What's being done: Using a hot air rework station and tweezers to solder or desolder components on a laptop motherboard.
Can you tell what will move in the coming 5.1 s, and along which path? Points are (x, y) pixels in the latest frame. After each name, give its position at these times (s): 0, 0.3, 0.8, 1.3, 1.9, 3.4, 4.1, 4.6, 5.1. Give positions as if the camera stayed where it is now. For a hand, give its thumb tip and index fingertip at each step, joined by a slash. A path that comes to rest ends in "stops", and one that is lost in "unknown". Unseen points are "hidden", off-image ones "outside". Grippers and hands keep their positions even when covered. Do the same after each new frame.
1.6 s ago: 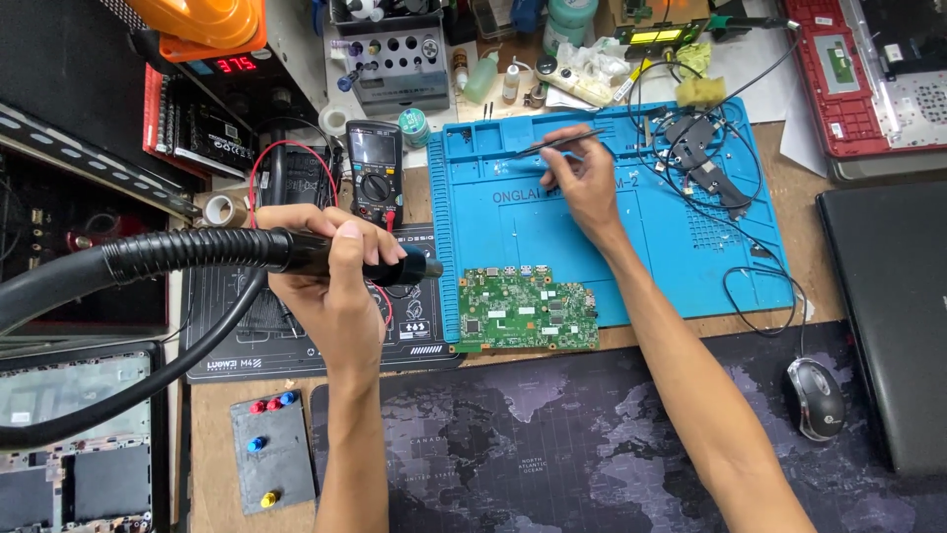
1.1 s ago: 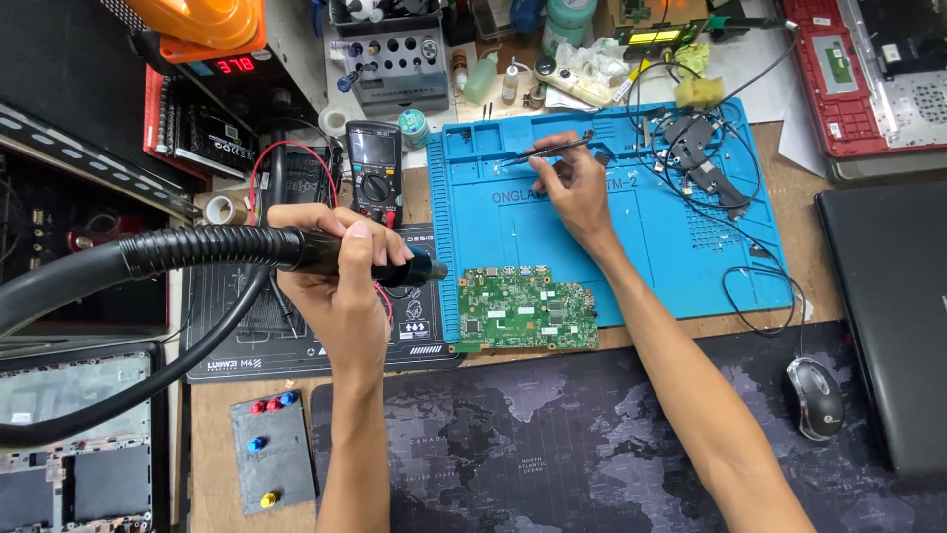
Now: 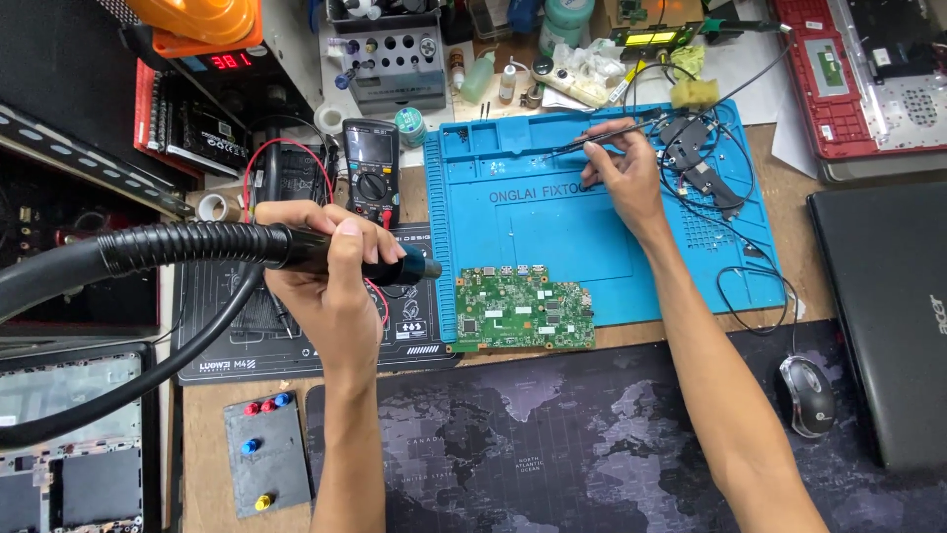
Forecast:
black hot air gun with hose: (314, 252) (309, 251) (299, 255) (300, 253) (301, 254) (317, 249) (441, 227) stops
thin metal tweezers: (598, 138) (601, 138) (542, 155) (546, 151) (597, 145) (596, 166) (537, 270) stops
left hand: (350, 215)/(335, 232) (346, 213)/(330, 230) (339, 215)/(323, 233) (338, 216)/(318, 232) (338, 217)/(318, 233) (355, 212)/(339, 228) (486, 227)/(483, 234) stops
right hand: (587, 146)/(589, 133) (586, 147)/(588, 133) (529, 164)/(526, 151) (535, 159)/(533, 149) (588, 154)/(588, 140) (577, 172)/(579, 162) (523, 281)/(519, 270) stops

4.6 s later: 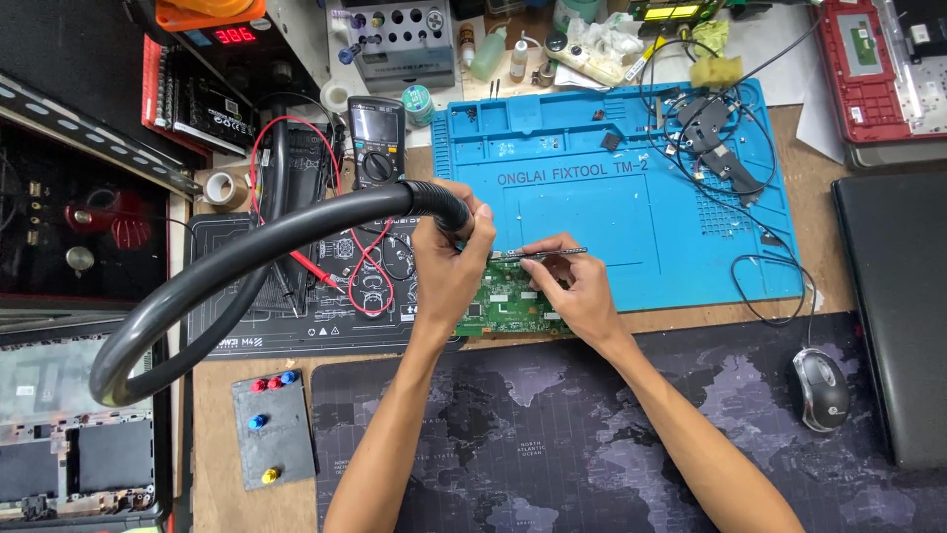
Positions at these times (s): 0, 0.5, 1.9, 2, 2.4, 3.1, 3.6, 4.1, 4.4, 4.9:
thin metal tweezers: (542, 253) (541, 254) (540, 253) (540, 253) (540, 255) (540, 255) (586, 193) (604, 129) (599, 131) (582, 203)
right hand: (527, 262)/(523, 253) (527, 263)/(522, 253) (527, 262)/(521, 254) (527, 262)/(522, 254) (528, 262)/(521, 254) (527, 263)/(520, 255) (576, 197)/(574, 190) (591, 134)/(592, 123) (589, 134)/(589, 122) (564, 211)/(563, 201)

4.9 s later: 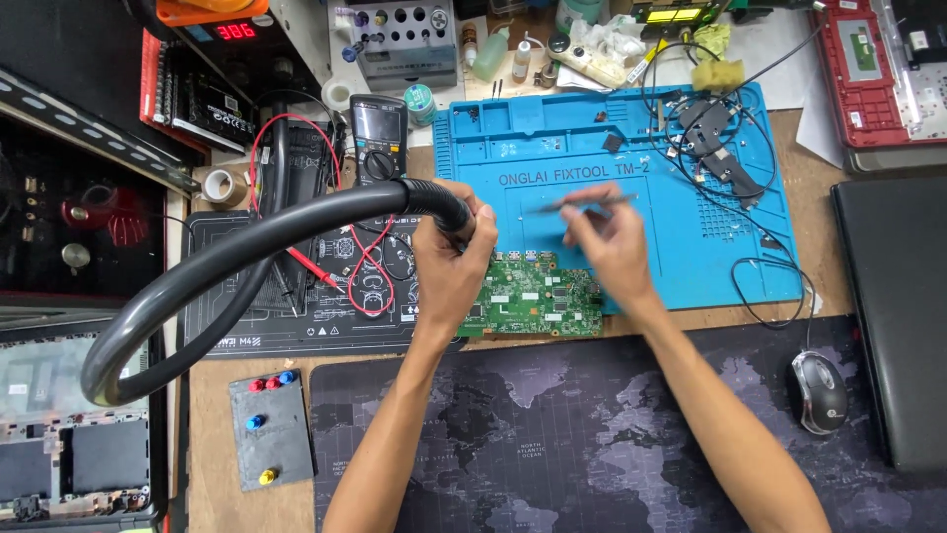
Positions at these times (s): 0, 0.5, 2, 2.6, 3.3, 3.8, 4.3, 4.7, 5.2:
black hot air gun with hose: (444, 206) (436, 204) (427, 203) (411, 212) (416, 212) (440, 208) (436, 204) (442, 206) (444, 207)
thin metal tweezers: (584, 204) (543, 255) (541, 256) (605, 132) (601, 132) (586, 206) (543, 255) stops
left hand: (486, 208)/(481, 219) (481, 205)/(474, 211) (475, 205)/(468, 213) (463, 203)/(450, 214) (467, 200)/(453, 214) (487, 209)/(479, 217) stops
right hand: (566, 212)/(566, 202) (529, 266)/(525, 255) (528, 266)/(522, 258) (595, 137)/(595, 127) (594, 137)/(592, 125) (560, 215)/(560, 206) (527, 267)/(526, 255) stops

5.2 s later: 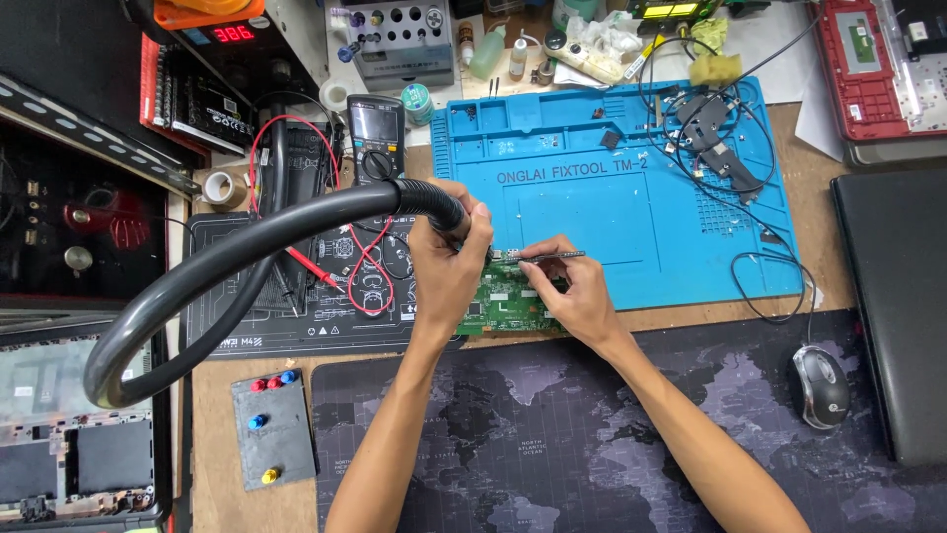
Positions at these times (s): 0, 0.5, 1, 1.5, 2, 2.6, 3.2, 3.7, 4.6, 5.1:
black hot air gun with hose: (440, 206) (440, 202) (440, 202) (440, 202) (435, 203) (430, 204) (389, 214) (392, 211) (432, 205) (431, 201)
thin metal tweezers: (539, 258) (539, 258) (539, 259) (539, 260) (539, 260) (540, 258) (605, 130) (598, 131) (545, 258) (540, 260)
left hand: (482, 206)/(475, 214) (481, 206)/(475, 210) (480, 205)/(476, 212) (480, 206)/(476, 210) (478, 205)/(472, 212) (475, 204)/(468, 213) (445, 198)/(427, 209) (448, 195)/(433, 209) (479, 206)/(470, 214) (474, 205)/(467, 213)
right hand: (525, 266)/(521, 257) (524, 267)/(519, 257) (524, 266)/(519, 258) (524, 266)/(520, 258) (523, 266)/(519, 258) (525, 267)/(520, 258) (599, 134)/(599, 127) (591, 136)/(589, 126) (528, 268)/(526, 258) (526, 270)/(522, 259)

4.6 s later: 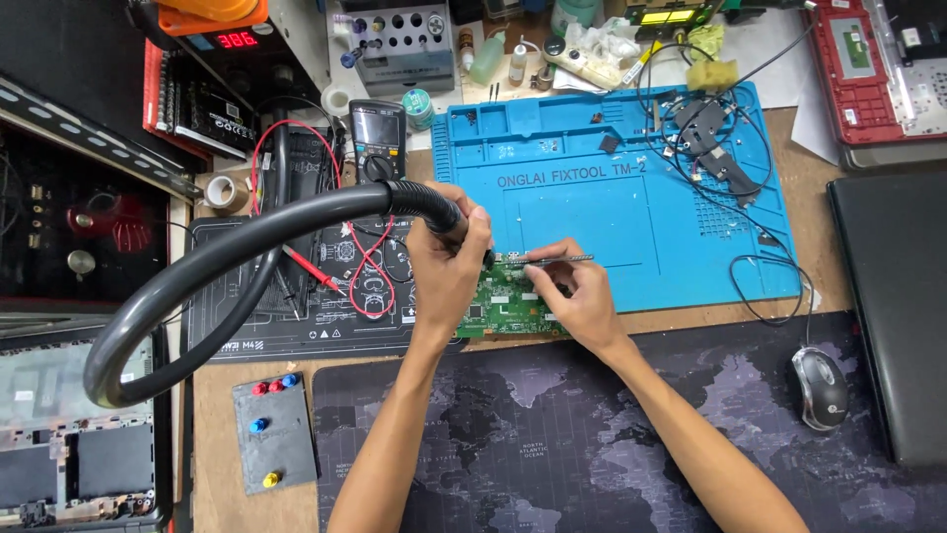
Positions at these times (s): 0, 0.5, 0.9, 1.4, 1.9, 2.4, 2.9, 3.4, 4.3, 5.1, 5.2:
black hot air gun with hose: (435, 209) (434, 205) (439, 206) (437, 205) (435, 206) (437, 206) (433, 206) (435, 206) (436, 206) (358, 244) (353, 243)
thin metal tweezers: (546, 261) (541, 263) (541, 264) (542, 264) (541, 265) (541, 265) (541, 265) (541, 264) (541, 265) (605, 138) (601, 136)
left hand: (482, 210)/(473, 217) (477, 208)/(470, 216) (483, 209)/(476, 217) (482, 210)/(473, 217) (479, 209)/(471, 214) (480, 210)/(474, 217) (478, 209)/(469, 216) (482, 209)/(473, 216) (479, 209)/(473, 216) (401, 202)/(385, 220) (393, 203)/(378, 218)
right hand: (529, 271)/(527, 261) (527, 273)/(524, 262) (525, 273)/(522, 263) (528, 272)/(522, 263) (528, 272)/(524, 264) (528, 272)/(522, 264) (528, 273)/(523, 263) (527, 271)/(523, 263) (528, 272)/(522, 264) (599, 142)/(597, 135) (595, 140)/(593, 132)

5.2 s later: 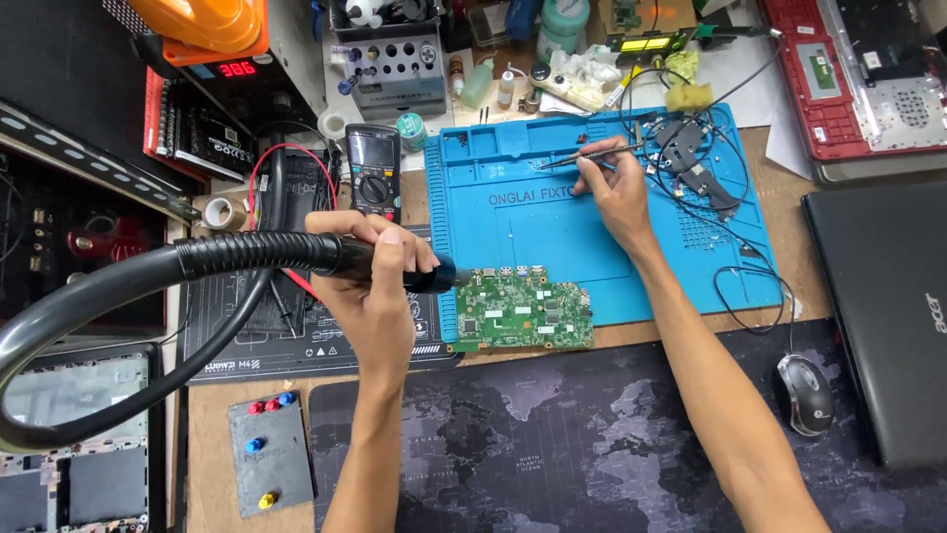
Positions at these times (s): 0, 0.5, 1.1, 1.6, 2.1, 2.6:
black hot air gun with hose: (355, 261) (350, 263) (396, 302) (268, 314) (214, 272) (159, 249)
thin metal tweezers: (587, 155) (596, 155) (623, 254) stops
left hand: (394, 222)/(379, 236) (387, 224)/(371, 240) (379, 294)/(401, 274) (264, 392)/(220, 333) (208, 345)/(147, 288) (164, 300)/(87, 262)
right hand: (582, 159)/(580, 152) (583, 160)/(584, 150) (571, 320)/(568, 301) (256, 340)/(251, 331) (196, 338)/(202, 313) (230, 413)/(205, 386)

